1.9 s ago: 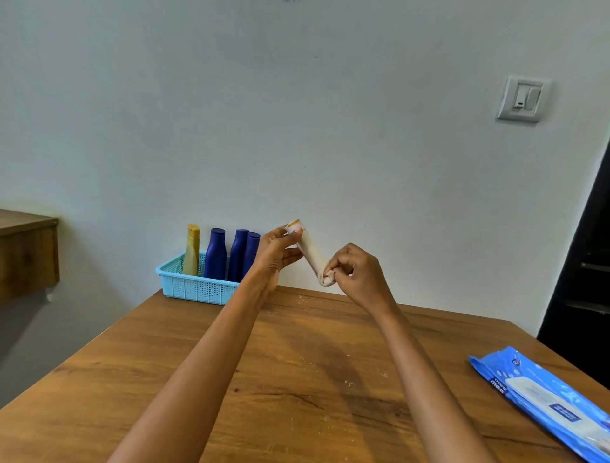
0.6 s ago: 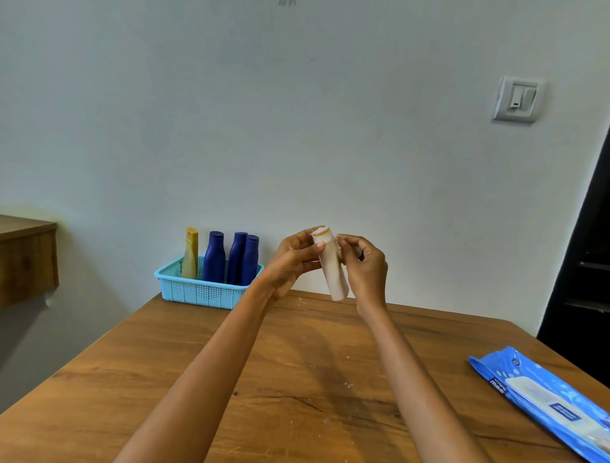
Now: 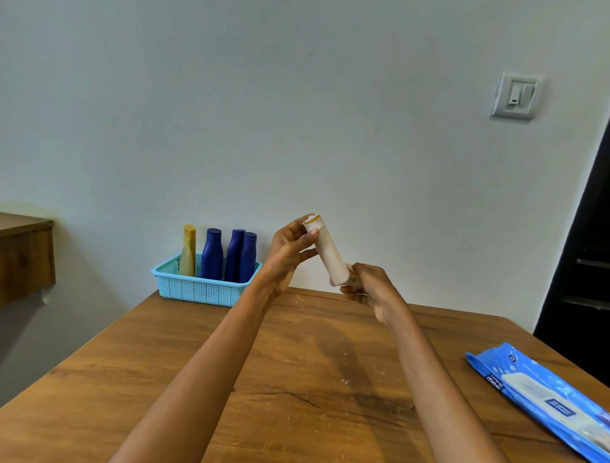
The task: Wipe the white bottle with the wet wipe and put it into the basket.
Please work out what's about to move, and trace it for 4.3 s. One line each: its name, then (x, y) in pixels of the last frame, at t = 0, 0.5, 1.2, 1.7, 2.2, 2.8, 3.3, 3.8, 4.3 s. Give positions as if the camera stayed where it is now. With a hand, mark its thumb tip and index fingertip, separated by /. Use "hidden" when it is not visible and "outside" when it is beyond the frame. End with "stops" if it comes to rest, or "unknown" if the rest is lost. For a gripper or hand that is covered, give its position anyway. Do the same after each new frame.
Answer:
white bottle with orange-trimmed cap: (327, 251) (326, 249) (314, 247) (330, 265) (319, 262) (333, 262) (338, 266) (348, 272) (350, 270)
crumpled white wet wipe: (352, 280) (332, 285) (326, 243) (342, 241) (330, 237) (355, 243) (352, 240) (361, 250) (367, 248)
left hand: (318, 232)/(317, 219) (329, 237)/(316, 212) (316, 230)/(300, 212) (339, 251)/(327, 224) (324, 242)/(309, 225) (332, 242)/(323, 225) (345, 244)/(335, 226) (347, 257)/(348, 229) (356, 263)/(346, 229)
right hand: (353, 271)/(343, 270) (335, 253)/(328, 277) (328, 239)/(327, 233) (344, 237)/(339, 236) (328, 238)/(331, 228) (349, 236)/(348, 239) (338, 231)/(341, 235) (340, 240)/(349, 246) (338, 238)/(363, 241)

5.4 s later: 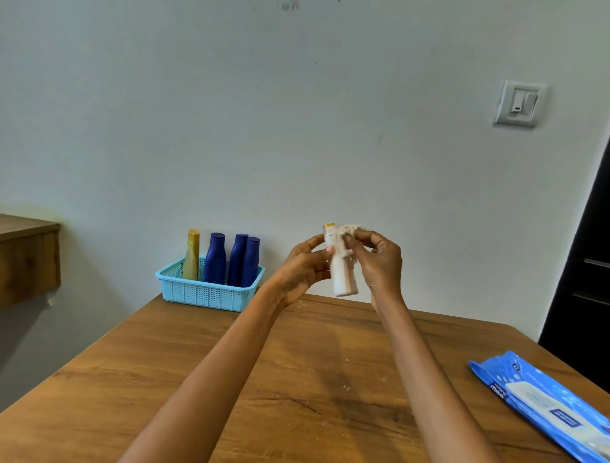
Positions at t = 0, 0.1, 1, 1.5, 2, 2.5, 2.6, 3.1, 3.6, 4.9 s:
white bottle with orange-trimmed cap: (340, 261) (344, 260) (331, 252) (318, 246) (317, 251) (314, 247) (323, 250) (330, 263) (297, 248) (243, 265)
crumpled white wet wipe: (348, 238) (359, 239) (344, 249) (324, 259) (326, 261) (339, 266) (344, 270) (343, 253) (325, 286) (258, 269)
left hand: (335, 251)/(338, 236) (340, 251)/(341, 235) (323, 240)/(330, 228) (315, 237)/(309, 224) (313, 239)/(306, 231) (311, 240)/(299, 228) (319, 242)/(305, 227) (332, 255)/(323, 236) (303, 239)/(286, 212) (250, 256)/(238, 243)
right hand: (349, 234)/(353, 231) (359, 235)/(367, 226) (342, 244)/(343, 241) (322, 253)/(322, 247) (323, 254)/(324, 252) (341, 257)/(339, 252) (344, 259)/(343, 257) (346, 241)/(345, 235) (324, 273)/(317, 273) (265, 263)/(259, 260)

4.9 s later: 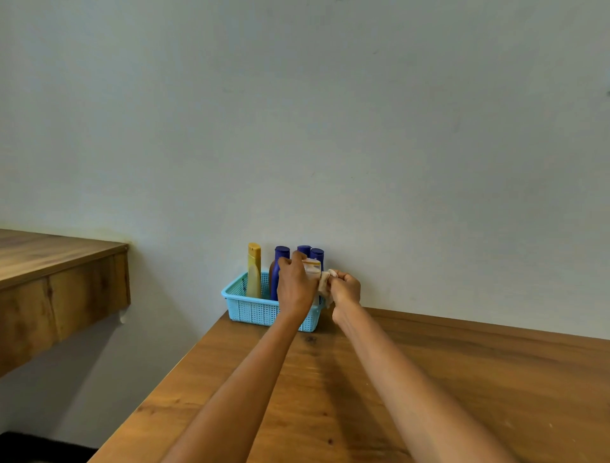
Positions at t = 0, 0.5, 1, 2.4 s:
white bottle with orange-trimmed cap: (311, 280) (310, 286) (305, 291) (305, 291)
crumpled white wet wipe: (326, 284) (329, 287) (354, 288) outside
left hand: (318, 270)/(303, 256) (305, 280)/(299, 263) (355, 285)/(350, 284) outside
right hand: (333, 277)/(327, 273) (336, 277)/(334, 272) (356, 280)/(355, 272) outside

